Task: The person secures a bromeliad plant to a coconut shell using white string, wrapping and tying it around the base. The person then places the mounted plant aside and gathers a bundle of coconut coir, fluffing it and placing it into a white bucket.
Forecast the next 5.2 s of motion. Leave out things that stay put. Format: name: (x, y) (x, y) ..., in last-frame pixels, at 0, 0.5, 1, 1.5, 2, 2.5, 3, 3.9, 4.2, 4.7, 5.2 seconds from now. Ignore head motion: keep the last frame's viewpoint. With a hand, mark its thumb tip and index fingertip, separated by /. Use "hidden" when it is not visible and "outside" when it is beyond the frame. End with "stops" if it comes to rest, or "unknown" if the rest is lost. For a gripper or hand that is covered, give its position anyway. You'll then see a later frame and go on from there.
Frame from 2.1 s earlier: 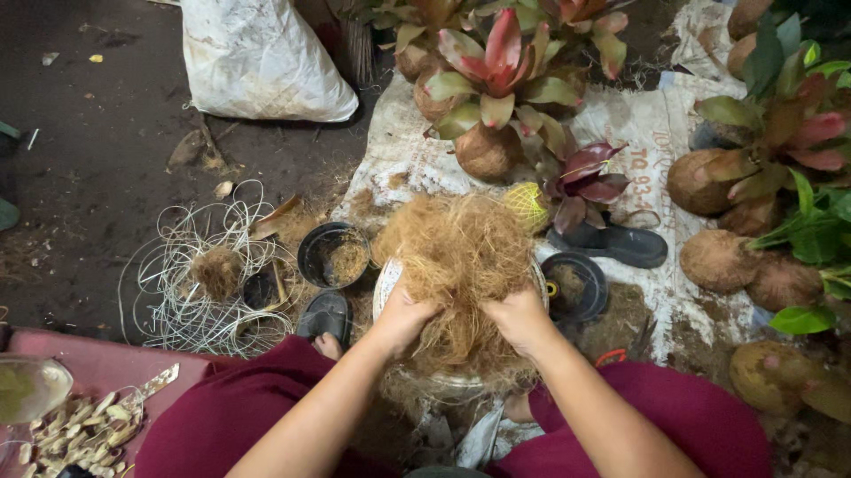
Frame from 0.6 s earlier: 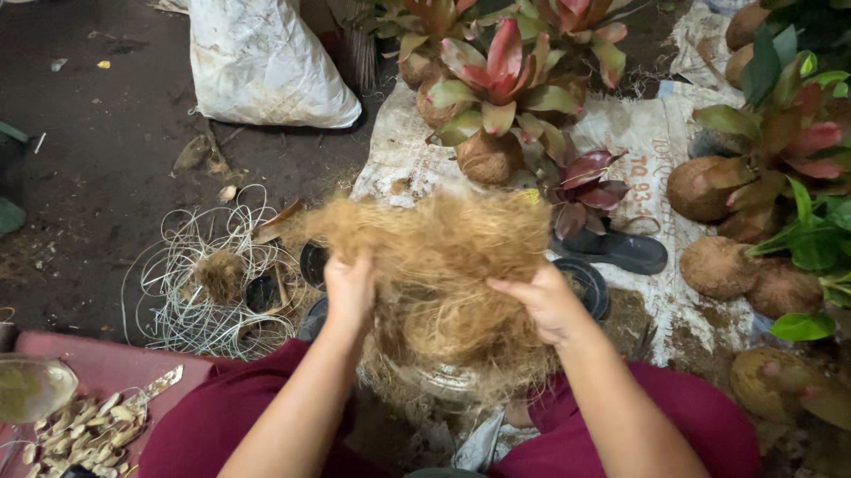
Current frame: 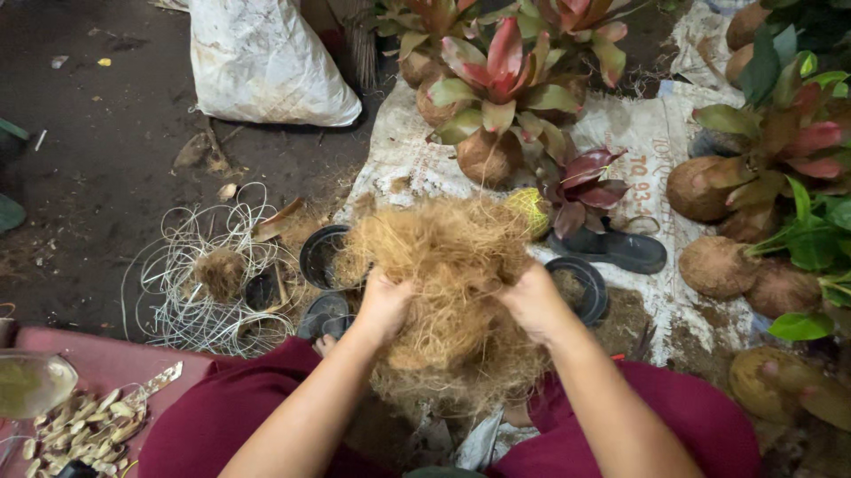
large bundle of golden coconut coir: (443, 285) (448, 287) (338, 245) (257, 204) (302, 205) (338, 220) (349, 227) (459, 289) (457, 298) (437, 277) (463, 304)
smaller clump of brown coconut coir: hidden hidden (607, 266) (720, 289) (592, 297) (592, 286) stops
left hand: (422, 281)/(428, 262) (415, 288)/(427, 258) (337, 220)/(328, 201) (272, 203)/(250, 183) (303, 209)/(288, 192) (334, 221)/(318, 202) (342, 224)/(327, 199) (414, 260)/(413, 246) (465, 303)/(457, 272) (399, 248)/(405, 248) (447, 287)/(454, 269)
right hand: (478, 285)/(477, 255) (504, 289)/(492, 255) (641, 255)/(650, 219) (735, 287)/(762, 280) (607, 284)/(629, 274) (504, 317)/(494, 285) (683, 274)/(704, 252) (524, 281)/(519, 276) (493, 302)/(491, 275) (534, 287)/(532, 282) (498, 298)/(496, 280)

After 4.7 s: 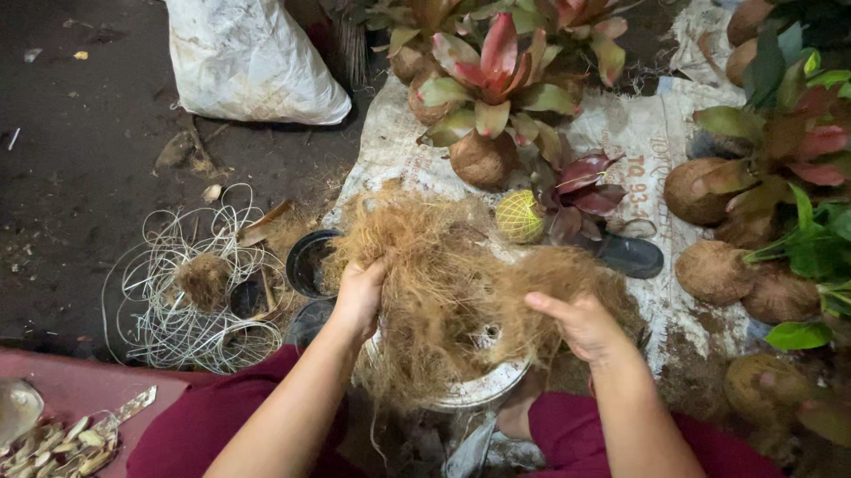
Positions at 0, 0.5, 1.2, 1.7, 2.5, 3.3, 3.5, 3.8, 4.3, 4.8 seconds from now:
large bundle of golden coconut coir: (432, 285) (459, 313) (468, 316) (459, 307) (440, 301) stops
left hand: (393, 255)/(399, 254) (442, 296)/(450, 277) (451, 307)/(460, 296) (440, 293)/(385, 258) (401, 271)/(373, 246) (408, 297)/(413, 270) (397, 309)/(405, 270) (402, 287)/(392, 251) (447, 306)/(441, 292) (431, 310)/(430, 296)
right hand: (532, 297)/(530, 291) (495, 306)/(492, 287) (509, 317)/(502, 300) (508, 299)/(529, 259) (488, 283)/(487, 264) (448, 311)/(473, 273) (490, 278)/(501, 254) (498, 282)/(509, 258) (468, 302)/(464, 286) (446, 321)/(465, 299)

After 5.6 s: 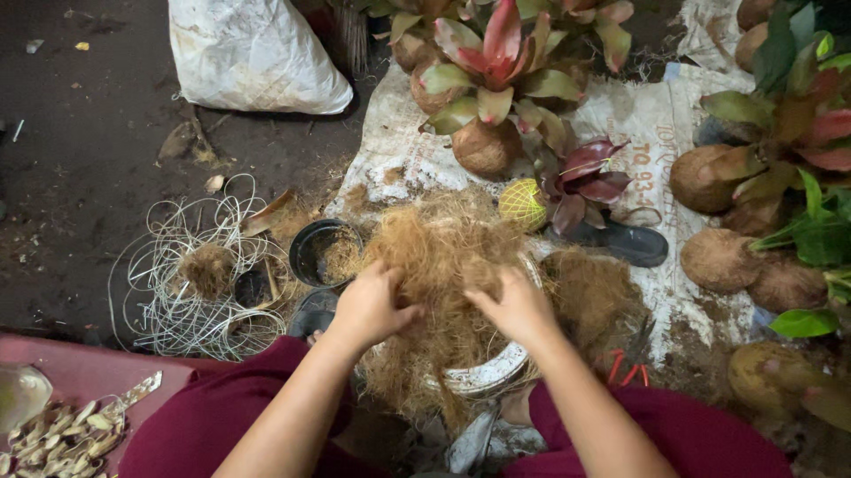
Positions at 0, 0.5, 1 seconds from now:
left hand: (414, 310)/(401, 284) (435, 319)/(438, 282) (438, 328)/(436, 266)
right hand: (472, 297)/(498, 272) (458, 306)/(485, 276) (495, 300)/(511, 283)

